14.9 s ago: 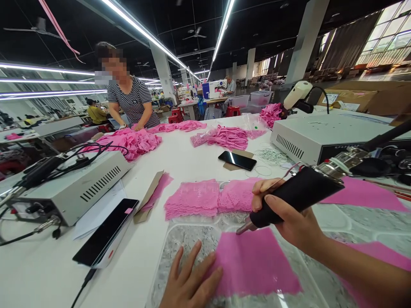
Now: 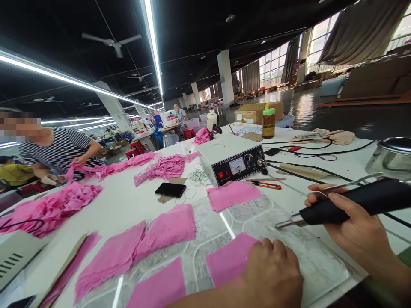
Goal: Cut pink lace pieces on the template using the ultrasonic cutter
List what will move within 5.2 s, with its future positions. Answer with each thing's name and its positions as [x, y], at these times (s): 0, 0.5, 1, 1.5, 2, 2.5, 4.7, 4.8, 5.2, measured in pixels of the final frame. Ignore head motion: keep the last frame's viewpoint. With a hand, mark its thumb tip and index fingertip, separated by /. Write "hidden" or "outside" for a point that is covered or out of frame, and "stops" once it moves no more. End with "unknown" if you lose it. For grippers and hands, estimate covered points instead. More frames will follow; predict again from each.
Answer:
black handheld ultrasonic cutter: [353, 203] [326, 241] [299, 279] stops
pink layered lace piece: [159, 287] [159, 287] [159, 287] [159, 287] outside [161, 307] hidden hidden hidden
pink layered lace piece: [231, 260] [226, 259] [164, 284] [155, 302] outside [154, 305] hidden hidden hidden
left hand: [292, 277]/[284, 266] [219, 227]/[213, 232] [132, 281]/[129, 291] outside outside outside outside outside [141, 266]/[144, 258]

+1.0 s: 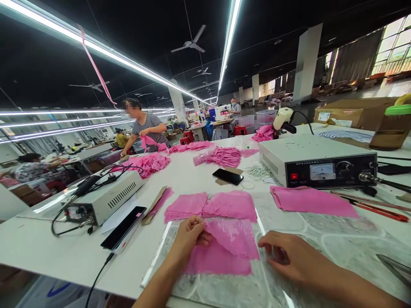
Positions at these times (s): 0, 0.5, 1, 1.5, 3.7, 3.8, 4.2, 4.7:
pink layered lace piece: [215, 260] [215, 260] [222, 265] [219, 253] hidden hidden hidden hidden
pink layered lace piece: [231, 237] [221, 245] [222, 255] [219, 247] hidden hidden hidden hidden
left hand: [209, 221]/[203, 228] [193, 245]/[191, 247] [186, 273]/[194, 264] [189, 251]/[189, 255] [178, 255]/[189, 257] [171, 256]/[186, 257] [207, 219]/[208, 214] [211, 211]/[210, 206]
right hand: [271, 259]/[263, 257] [252, 253]/[255, 266] [255, 271]/[251, 276] [242, 252]/[250, 257] unknown

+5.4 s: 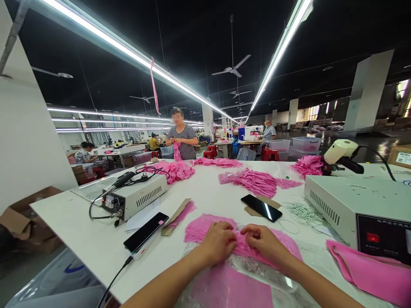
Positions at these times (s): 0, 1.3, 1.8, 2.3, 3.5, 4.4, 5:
pink lace piece: [231, 289] [231, 289] [256, 307] outside hidden hidden [216, 298]
pink lace piece: [241, 245] outside outside outside outside stops
sheer pink mesh piece: hidden hidden hidden hidden [357, 264] [384, 276] [379, 294]
left hand: [239, 243]/[237, 235] outside outside/[259, 302] outside [360, 269]/[359, 260] [384, 284]/[392, 273] [347, 273]/[360, 287]
right hand: [249, 241]/[241, 238] outside unknown

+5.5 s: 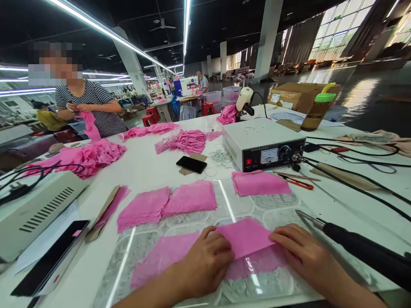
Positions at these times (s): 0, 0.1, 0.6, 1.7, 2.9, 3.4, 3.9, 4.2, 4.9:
sheer pink mesh piece: [244, 237] [247, 241] [259, 243] [246, 238] [267, 253] [261, 256] [256, 259] stops
sheer pink mesh piece: hidden hidden hidden hidden [279, 241] [215, 244] [193, 256] [200, 258] [173, 263]
left hand: [228, 260]/[237, 261] [232, 264]/[239, 265] [261, 265]/[259, 268] [277, 252]/[277, 255] [278, 235]/[275, 240] [199, 226]/[194, 240] [172, 247]/[170, 259] [179, 250]/[178, 259] [143, 275]/[149, 281]
right hand: [281, 242]/[269, 241] [287, 248]/[274, 245] [307, 254]/[298, 253] [301, 244]/[297, 252] [300, 249]/[294, 255] unknown

